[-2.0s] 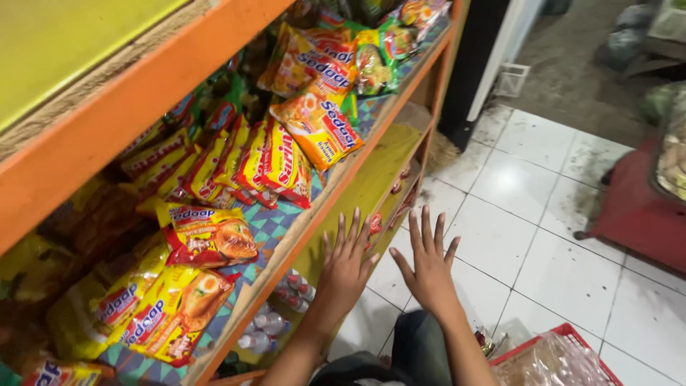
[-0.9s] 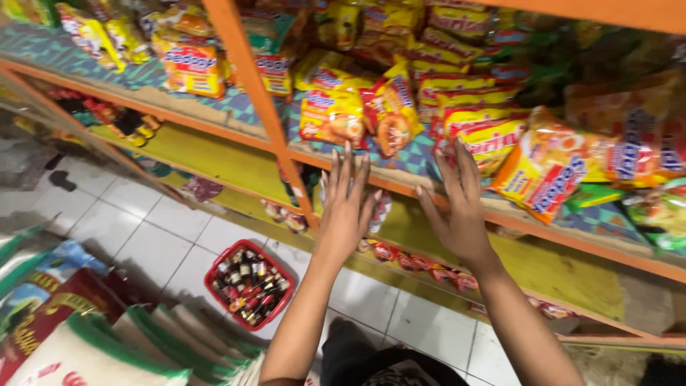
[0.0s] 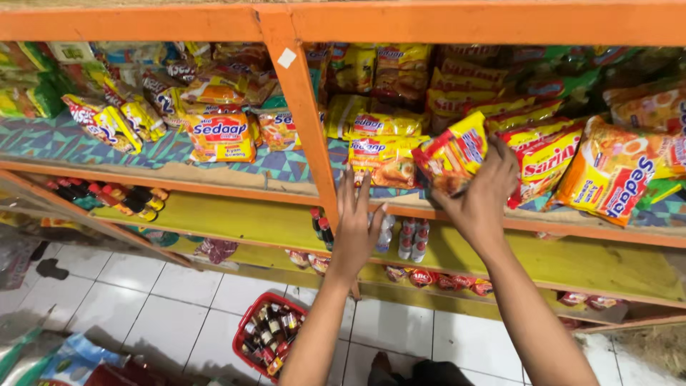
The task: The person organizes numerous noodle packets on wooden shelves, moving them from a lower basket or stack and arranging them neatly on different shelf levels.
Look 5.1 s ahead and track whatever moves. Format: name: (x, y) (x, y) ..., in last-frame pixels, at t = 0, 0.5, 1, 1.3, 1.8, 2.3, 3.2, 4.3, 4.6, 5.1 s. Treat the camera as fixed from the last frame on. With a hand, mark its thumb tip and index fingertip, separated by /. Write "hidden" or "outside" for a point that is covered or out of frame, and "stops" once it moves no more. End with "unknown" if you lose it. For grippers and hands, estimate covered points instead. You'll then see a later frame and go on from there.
yellow Sedaap noodle packet: (452, 155) (461, 165) (456, 178) (472, 181) (474, 186) (475, 173) (462, 179) (365, 256) (371, 255) (370, 260)
yellow Sedaap noodle packet: (384, 161) (393, 157) (394, 159) (397, 170) (383, 195) (385, 204) (399, 182) (329, 275) (334, 268) (330, 274)
yellow Sedaap noodle packet: (384, 124) (384, 124) (396, 131) (405, 142) (389, 161) (392, 167) (398, 145) (313, 241) (315, 233) (317, 237)
yellow and red Sedaap noodle packet: hidden hidden hidden (402, 126) (402, 126) (402, 126) (402, 126) (402, 126) (391, 135) (382, 186)
left hand: (386, 206)/(368, 172) (407, 171)/(361, 125) (406, 177)/(348, 123) (411, 186)/(354, 134) (401, 211)/(345, 165) (395, 216)/(340, 179) (422, 195)/(377, 160) (360, 283)/(297, 264) (363, 282)/(300, 260) (360, 290)/(296, 262)
right hand: (434, 191)/(489, 140) (451, 207)/(496, 147) (449, 210)/(488, 156) (462, 213)/(505, 158) (463, 217)/(506, 159) (461, 202)/(511, 156) (451, 211)/(490, 164) (401, 256)/(375, 208) (401, 155)/(403, 124) (400, 197)/(412, 153)

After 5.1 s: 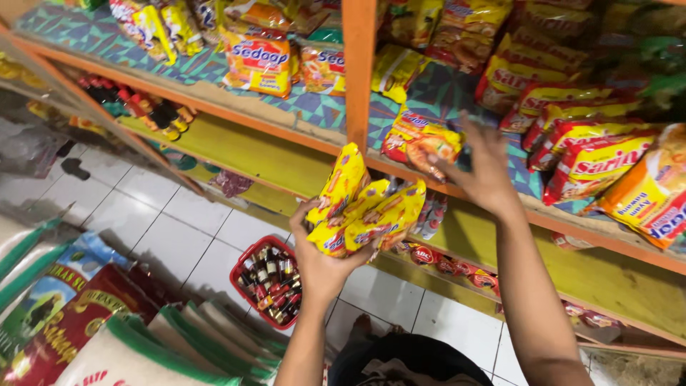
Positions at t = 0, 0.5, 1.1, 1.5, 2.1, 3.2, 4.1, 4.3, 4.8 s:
yellow Sedaap noodle packet: (390, 217) (383, 223) (377, 239) (380, 242) (399, 234) (388, 217) (396, 228) (410, 230) (418, 232)
yellow Sedaap noodle packet: (345, 223) (336, 234) (329, 247) (333, 249) (347, 234) (336, 217) (342, 229) (352, 227) (359, 233)
yellow Sedaap noodle packet: (341, 182) (333, 190) (327, 200) (332, 204) (351, 189) (342, 173) (352, 185) (365, 182) (372, 187)
yellow and red Sedaap noodle packet: (421, 143) (426, 137) (438, 147) (438, 147) (438, 147) (438, 147) (438, 147) (451, 134) (451, 94)
yellow and green kari ayam noodle packet: (397, 72) (397, 72) (399, 71) (410, 104) (415, 76) (401, 32) (418, 32) stops
left hand: (373, 245)/(314, 203) (367, 248)/(309, 211) (360, 257)/(301, 222) (366, 262)/(309, 225) (381, 249)/(328, 206) (371, 230)/(316, 192) (378, 243)/(326, 203) (386, 244)/(337, 200) (396, 247)/(345, 203)
right hand: (431, 163)/(455, 119) (431, 167)/(451, 126) (398, 103)/(406, 101) (443, 119)/(417, 79) (440, 67)/(439, 54) (414, 50)/outside (431, 144)/(435, 97) (438, 165)/(449, 99) (442, 124)/(452, 72)

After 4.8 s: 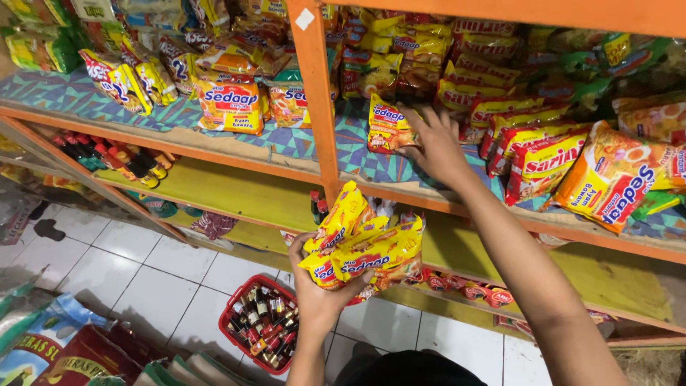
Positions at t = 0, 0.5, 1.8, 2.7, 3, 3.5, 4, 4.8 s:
yellow Sedaap noodle packet: (381, 255) (372, 255) (392, 124) (396, 107) stops
yellow Sedaap noodle packet: (332, 264) (324, 264) (348, 277) (340, 264) (347, 261) (392, 151) (393, 133) (393, 121)
yellow Sedaap noodle packet: (341, 218) (334, 217) (351, 232) (339, 221) (340, 209) (312, 238) (357, 237) (384, 213)
yellow and red Sedaap noodle packet: (393, 127) (402, 92) hidden hidden hidden hidden hidden hidden
left hand: (369, 273)/(317, 236) (360, 273)/(308, 236) (354, 277)/(324, 247) (348, 267)/(313, 236) (302, 256)/(307, 235) (277, 249)/(280, 241) (327, 235)/(328, 230) (354, 203)/(353, 194)
right hand: (403, 152)/(403, 106) (382, 150)/(382, 113) (392, 144)/(407, 98) (374, 276)/(366, 216) (369, 278)/(373, 229) (400, 164)/(423, 131) (396, 155)/(410, 111) (400, 238)/(406, 181)

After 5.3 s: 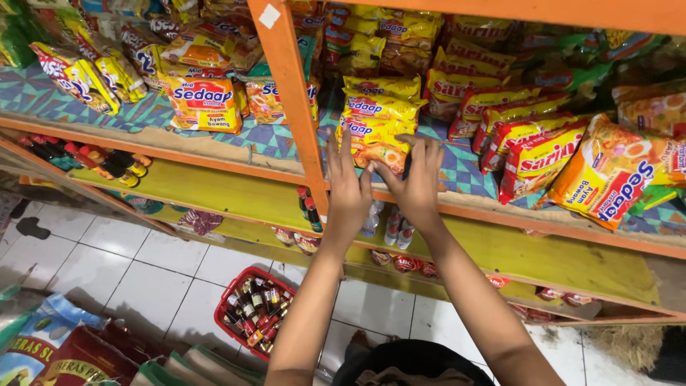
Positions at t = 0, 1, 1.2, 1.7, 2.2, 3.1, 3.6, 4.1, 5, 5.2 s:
row of yellow and red Sarimi packets: (527, 145) (527, 145) (527, 145) (527, 145) (527, 145) (529, 136) (516, 136) (482, 140) (465, 136) (458, 137)
orange Sedaap Ayam Bawang packet: (608, 172) (608, 172) (608, 172) (608, 172) (619, 173) (664, 115) (681, 123) stops
left hand: (372, 163)/(347, 128) (369, 156)/(346, 120) (368, 157)/(349, 122) (403, 167)/(386, 132) (544, 206)/(526, 155) (541, 173)/(510, 129) (513, 169)/(482, 136) (481, 175)/(447, 130) (450, 182)/(411, 131) (450, 181)/(411, 134)
right hand: (375, 165)/(402, 135) (371, 162)/(422, 115) (373, 162)/(416, 119) (467, 173)/(494, 145) (587, 196)/(679, 160) (631, 148)/(658, 129) (533, 178)/(583, 118) (489, 183)/(541, 115) (466, 172)/(518, 90) (462, 171)/(503, 99)

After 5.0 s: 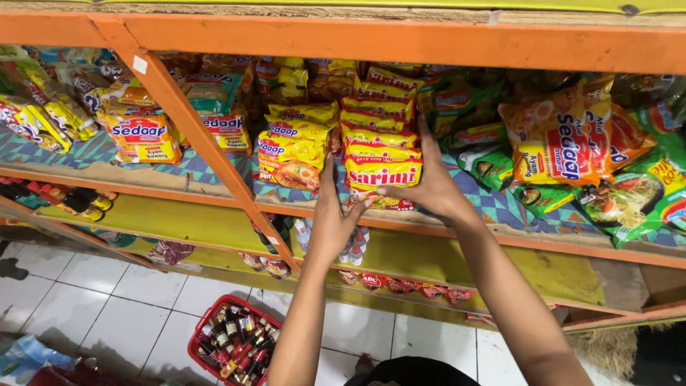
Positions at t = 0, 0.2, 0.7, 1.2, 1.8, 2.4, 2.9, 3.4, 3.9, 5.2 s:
row of yellow and red Sarimi packets: (382, 159) (375, 160) (377, 158) (368, 154) (360, 161) stops
orange Sedaap Ayam Bawang packet: (551, 139) (551, 139) (551, 139) (551, 139) (551, 139) (555, 143) (543, 156) (521, 189) (515, 251) (278, 328)
bunch of orange Sedaap noodle packets: (616, 129) (616, 129) (616, 129) (616, 129) (616, 129) (614, 127) (593, 140) (565, 148) (523, 187) (223, 366)
left hand: (368, 201)/(327, 156) (367, 200)/(328, 158) (357, 200)/(327, 161) (346, 197)/(341, 162) (398, 215)/(384, 181) (490, 243)/(500, 212) (543, 190)/(517, 137) (528, 212)/(488, 143) (453, 210)/(447, 150) outside
right hand: (380, 191)/(423, 116) (374, 191)/(413, 125) (372, 194)/(418, 145) (360, 197)/(371, 153) (489, 169)/(549, 135) (550, 177)/(656, 114) (530, 199)/(600, 144) (538, 214)/(575, 162) (541, 242)/(549, 206) (299, 348)/(276, 313)

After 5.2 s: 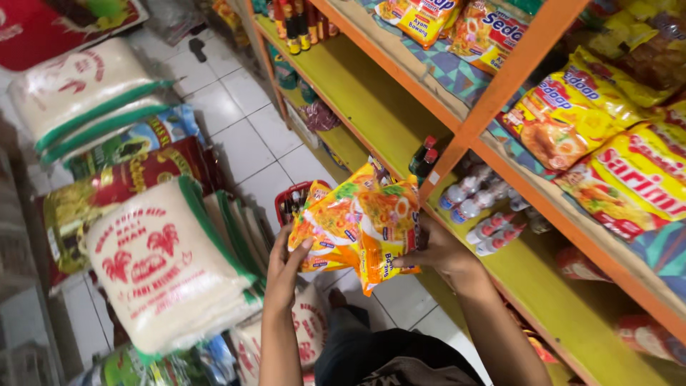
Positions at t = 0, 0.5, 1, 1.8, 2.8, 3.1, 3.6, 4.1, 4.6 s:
orange Sedaap Ayam Bawang packet: (388, 234) (350, 143) (337, 120) (328, 90) (351, 38) (351, 30) outside outside outside
bunch of orange Sedaap noodle packets: (332, 223) (296, 141) (289, 120) (284, 94) (320, 21) (338, 17) (328, 43) (321, 68) (326, 31)
left hand: (307, 242)/(301, 224) (278, 159)/(278, 148) (273, 133)/(272, 131) (274, 105)/(271, 112) (299, 36)/(315, 24) (326, 31)/(342, 20) (308, 37)/(315, 30) (307, 57)/(316, 60) (316, 58)/(334, 49)
right hand: (398, 265)/(394, 221) (357, 167)/(364, 127) (342, 137)/(349, 114) (332, 101)/(339, 83) (339, 49)/(373, 34) (339, 55)/(377, 40) (399, 1)/outside outside (334, 27)/(374, 10)

